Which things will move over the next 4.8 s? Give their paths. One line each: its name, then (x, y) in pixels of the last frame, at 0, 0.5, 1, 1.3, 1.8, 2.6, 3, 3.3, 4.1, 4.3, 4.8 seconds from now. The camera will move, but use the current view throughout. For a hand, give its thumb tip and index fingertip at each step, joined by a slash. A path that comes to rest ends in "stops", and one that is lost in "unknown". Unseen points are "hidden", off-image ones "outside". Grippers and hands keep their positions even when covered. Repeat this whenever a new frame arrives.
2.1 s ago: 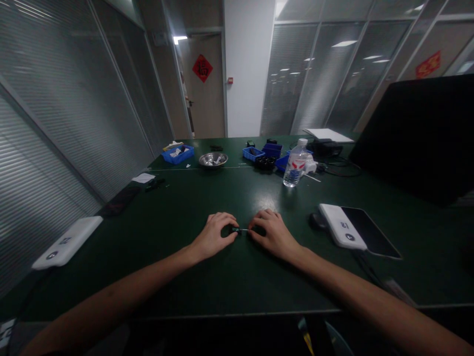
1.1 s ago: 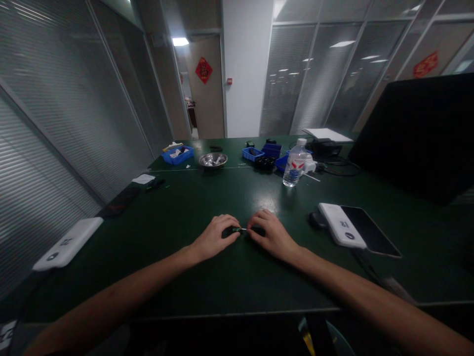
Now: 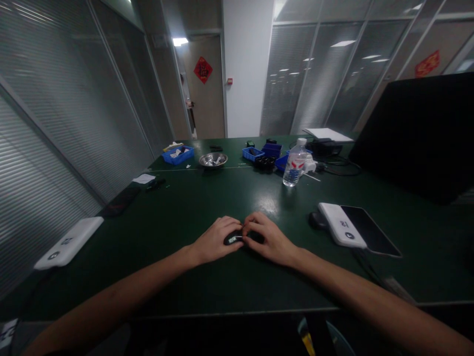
left hand: (244, 245)/(247, 234) (243, 244)/(243, 237) (242, 240)/(244, 236) (241, 238)/(243, 236) (241, 240)/(243, 238) (244, 247)/(241, 246) (242, 244)/(240, 245) (240, 243)/(241, 244) (242, 249)/(238, 253) (242, 251)/(237, 256) (242, 246)/(238, 251)
right hand: (247, 239)/(244, 239) (247, 239)/(245, 238) (247, 236)/(246, 237) (248, 237)/(247, 237) (249, 238)/(247, 238) (248, 244)/(245, 242) (247, 242)/(246, 240) (246, 241)/(247, 240) (247, 248)/(245, 246) (246, 250)/(244, 247) (246, 245)/(244, 244)

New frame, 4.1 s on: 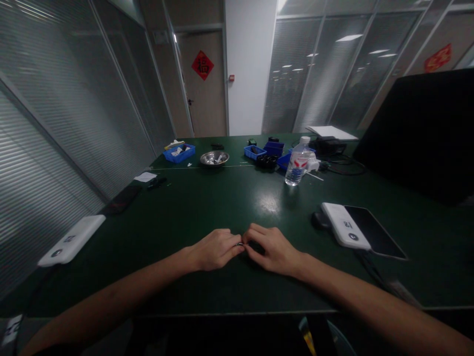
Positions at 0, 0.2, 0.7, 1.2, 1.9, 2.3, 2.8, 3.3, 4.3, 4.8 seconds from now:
small green circuit board: (241, 243) (241, 245) (240, 242) (240, 242) (238, 242) (237, 233) (242, 225) (240, 226) (210, 202) hidden
left hand: (244, 250)/(239, 253) (243, 252)/(238, 256) (243, 246)/(239, 252) (243, 247)/(240, 252) (244, 252)/(240, 251) (240, 241)/(244, 234) (231, 226)/(234, 224) (239, 236)/(241, 232) (208, 205)/(213, 199) (158, 192)/(161, 189)
right hand: (248, 249)/(246, 246) (247, 251)/(246, 248) (248, 246)/(245, 244) (247, 247)/(245, 246) (246, 246)/(238, 244) (249, 239)/(241, 236) (255, 232)/(246, 226) (255, 230)/(247, 225) (256, 229)/(251, 222) (257, 229)/(252, 223)

